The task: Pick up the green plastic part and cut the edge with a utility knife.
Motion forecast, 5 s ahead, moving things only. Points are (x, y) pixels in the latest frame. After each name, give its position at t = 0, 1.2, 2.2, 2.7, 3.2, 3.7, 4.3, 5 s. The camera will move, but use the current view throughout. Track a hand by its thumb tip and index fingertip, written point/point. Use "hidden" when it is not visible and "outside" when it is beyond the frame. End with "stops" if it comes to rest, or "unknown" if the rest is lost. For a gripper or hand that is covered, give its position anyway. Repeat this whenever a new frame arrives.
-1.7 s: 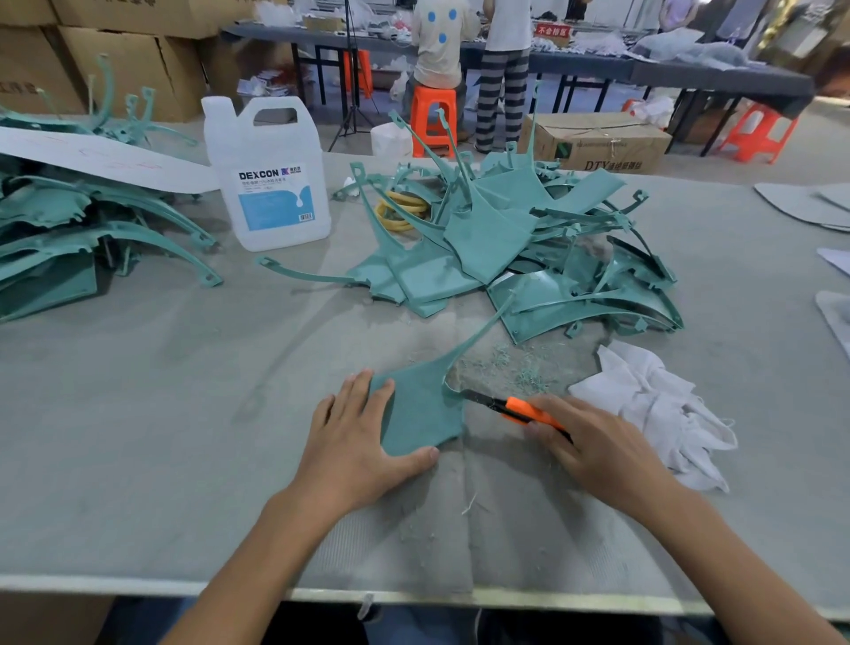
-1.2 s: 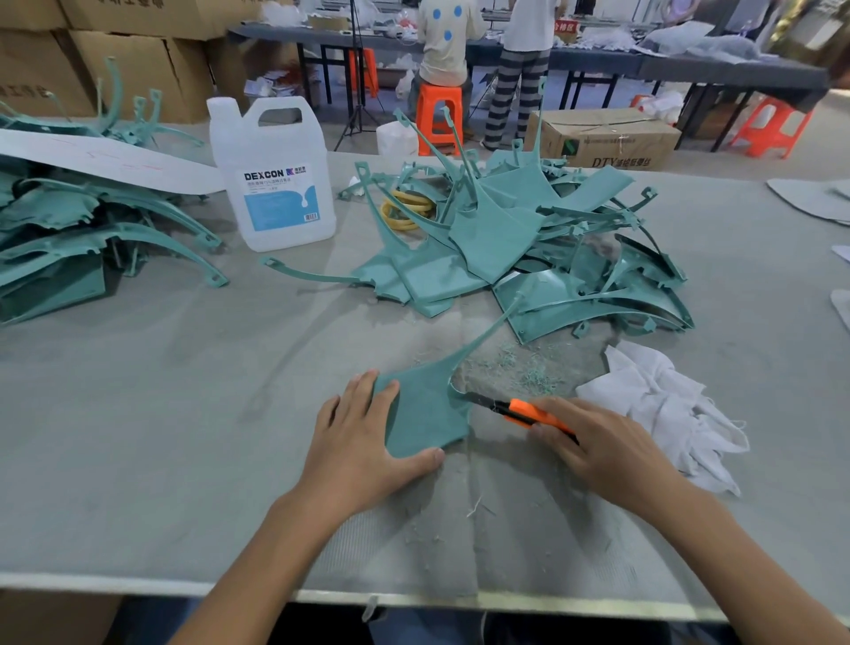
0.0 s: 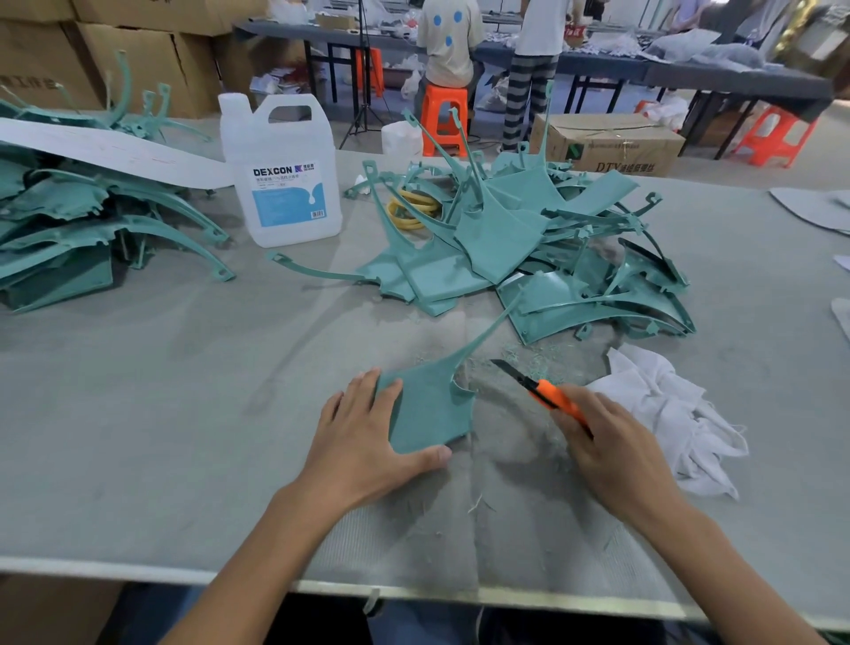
green plastic part: (428, 404) (436, 381) (430, 389) (429, 364) (428, 365) (422, 366) (421, 367) (381, 268)
orange utility knife: (552, 395) (532, 400) (546, 397) (495, 420) (468, 429) (470, 426) (497, 396) (607, 375)
left hand: (448, 452)/(396, 371) (399, 411)/(408, 384) (404, 407)/(412, 364) (428, 387)/(421, 385) (420, 392)/(412, 425) (417, 392)/(406, 426) (416, 389)/(418, 413) (341, 261)/(313, 234)
right hand: (553, 416)/(547, 393) (530, 417)/(527, 404) (542, 415)/(537, 409) (501, 454)/(487, 427) (472, 451)/(472, 428) (471, 449)/(467, 427) (493, 417)/(488, 401) (582, 376)/(589, 373)

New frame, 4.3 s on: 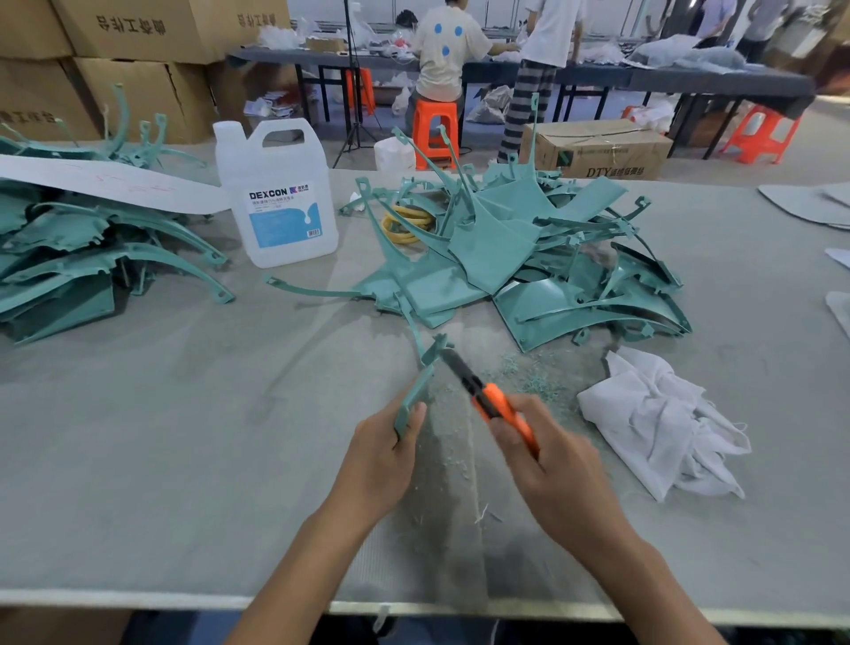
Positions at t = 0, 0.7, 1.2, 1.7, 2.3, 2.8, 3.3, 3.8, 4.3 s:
green plastic part: (421, 380) (375, 287) (365, 356) (386, 381) (372, 404) (371, 410) stops
orange utility knife: (497, 406) (602, 381) (549, 431) (486, 438) (452, 452) (423, 462) (446, 425) (415, 452) (428, 462)
left hand: (417, 403)/(420, 426) (336, 282)/(308, 257) (397, 309)/(332, 331) (385, 374)/(367, 380) (388, 372)/(363, 378) (386, 377)/(358, 384) stops
right hand: (493, 427)/(488, 412) (578, 383)/(585, 379) (524, 432)/(533, 433) (477, 447)/(481, 400) (445, 450)/(433, 421) (412, 460)/(420, 412) (437, 418)/(427, 381) (403, 451)/(404, 395) (423, 460)/(411, 422)

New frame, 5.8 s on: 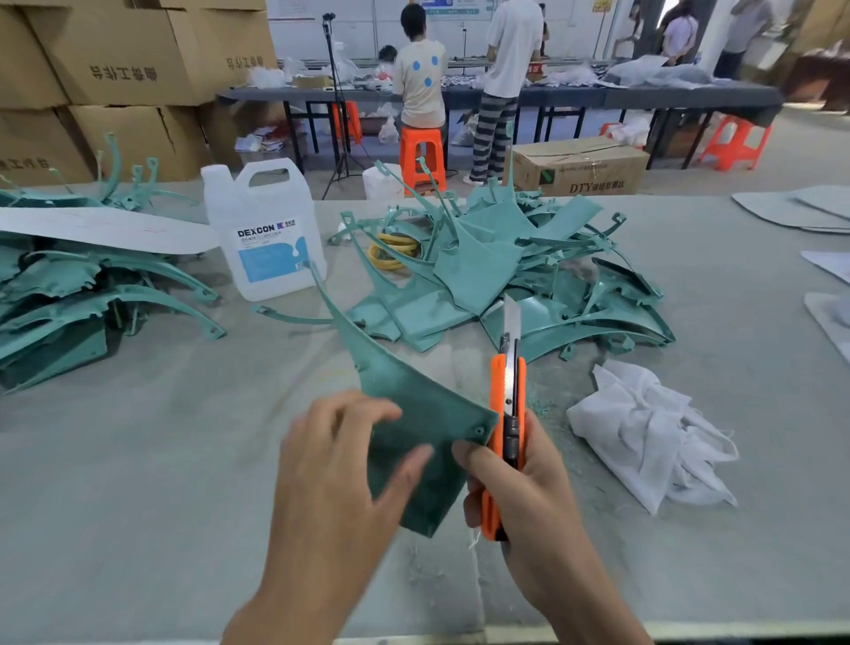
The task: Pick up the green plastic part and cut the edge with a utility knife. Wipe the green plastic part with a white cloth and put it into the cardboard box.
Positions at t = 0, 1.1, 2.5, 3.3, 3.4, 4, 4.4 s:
green plastic part: (418, 432) (412, 488) (391, 460) (376, 451) (375, 448) (362, 445) (384, 471)
orange utility knife: (509, 412) (493, 502) (474, 433) (466, 411) (520, 378) (508, 517) (508, 517)
white cloth: (651, 435) (651, 435) (651, 435) (651, 435) (651, 435) (642, 435) (409, 359)
left hand: (442, 456)/(402, 399) (412, 511)/(400, 453) (392, 489)/(400, 464) (376, 481)/(385, 514) (375, 484)/(386, 512) (367, 474)/(368, 451) (389, 508)/(392, 492)
right hand: (454, 453)/(477, 448) (520, 525)/(534, 508) (479, 446)/(497, 462) (464, 415)/(489, 437) (507, 380)/(529, 405) (646, 419)/(656, 434) (432, 358)/(442, 365)

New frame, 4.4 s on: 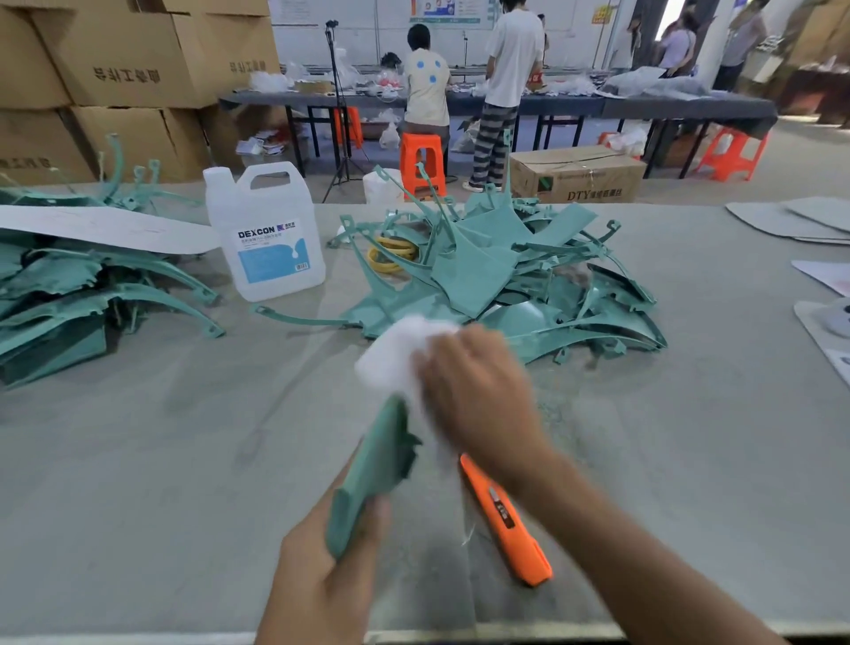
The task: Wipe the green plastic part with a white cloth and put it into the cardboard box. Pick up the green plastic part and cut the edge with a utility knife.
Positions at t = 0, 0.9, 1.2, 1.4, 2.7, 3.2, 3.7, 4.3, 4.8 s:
green plastic part: (379, 465) (356, 425) (347, 411) (332, 408) hidden (353, 417) hidden hidden outside
white cloth: (405, 356) (321, 410) (412, 340) (445, 363) (332, 449) (456, 349) hidden hidden hidden
right hand: (427, 357)/(438, 365) (325, 471)/(315, 404) (420, 397)/(428, 336) (453, 373)/(439, 351) (335, 450)/(324, 446) (495, 331)/(484, 359) unknown

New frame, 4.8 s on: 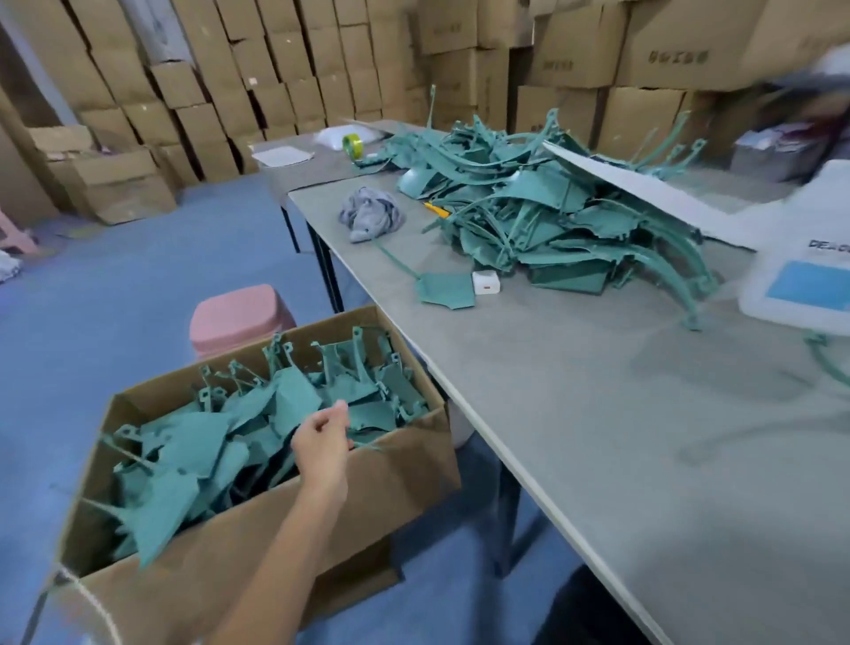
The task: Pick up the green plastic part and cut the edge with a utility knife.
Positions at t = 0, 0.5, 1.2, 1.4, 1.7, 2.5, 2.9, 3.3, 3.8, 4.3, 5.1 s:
green plastic part: outside outside outside outside outside (786, 458) (787, 546) (782, 534) (791, 523) (843, 499) outside

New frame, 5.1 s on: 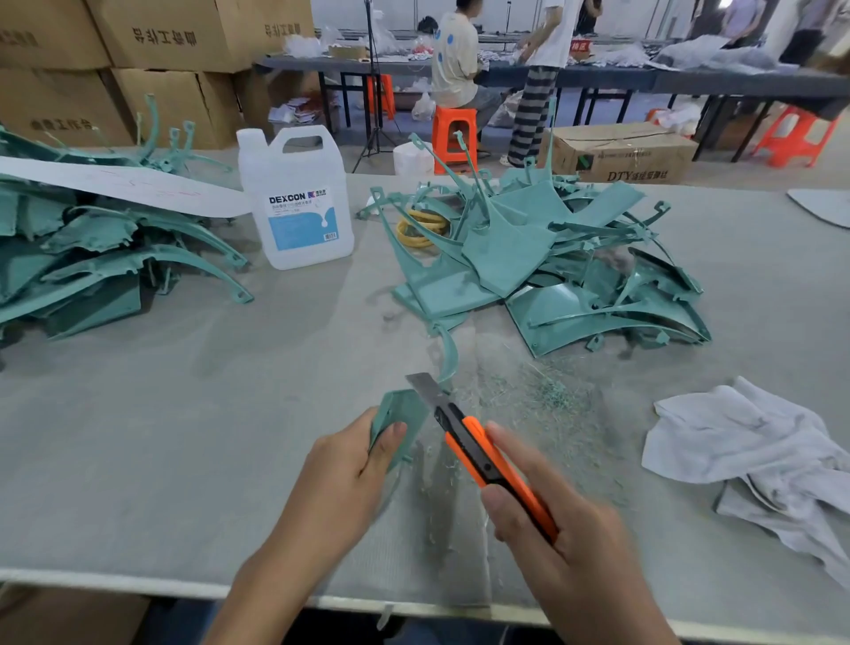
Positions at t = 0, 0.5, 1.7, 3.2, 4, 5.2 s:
orange utility knife: (483, 463) (477, 461) (457, 343) (442, 425) (428, 321) (518, 337)
green plastic part: (398, 423) (400, 427) (355, 430) (371, 420) (340, 409) (325, 457)
left hand: (399, 420)/(404, 435) (408, 427)/(404, 452) (335, 419)/(351, 412) (361, 444)/(380, 410) (331, 423)/(338, 432) (291, 461)/(319, 446)
right hand: (492, 519)/(487, 437) (488, 524)/(474, 444) (465, 347)/(452, 325) (467, 454)/(440, 399) (438, 324)/(427, 309) (525, 341)/(523, 326)

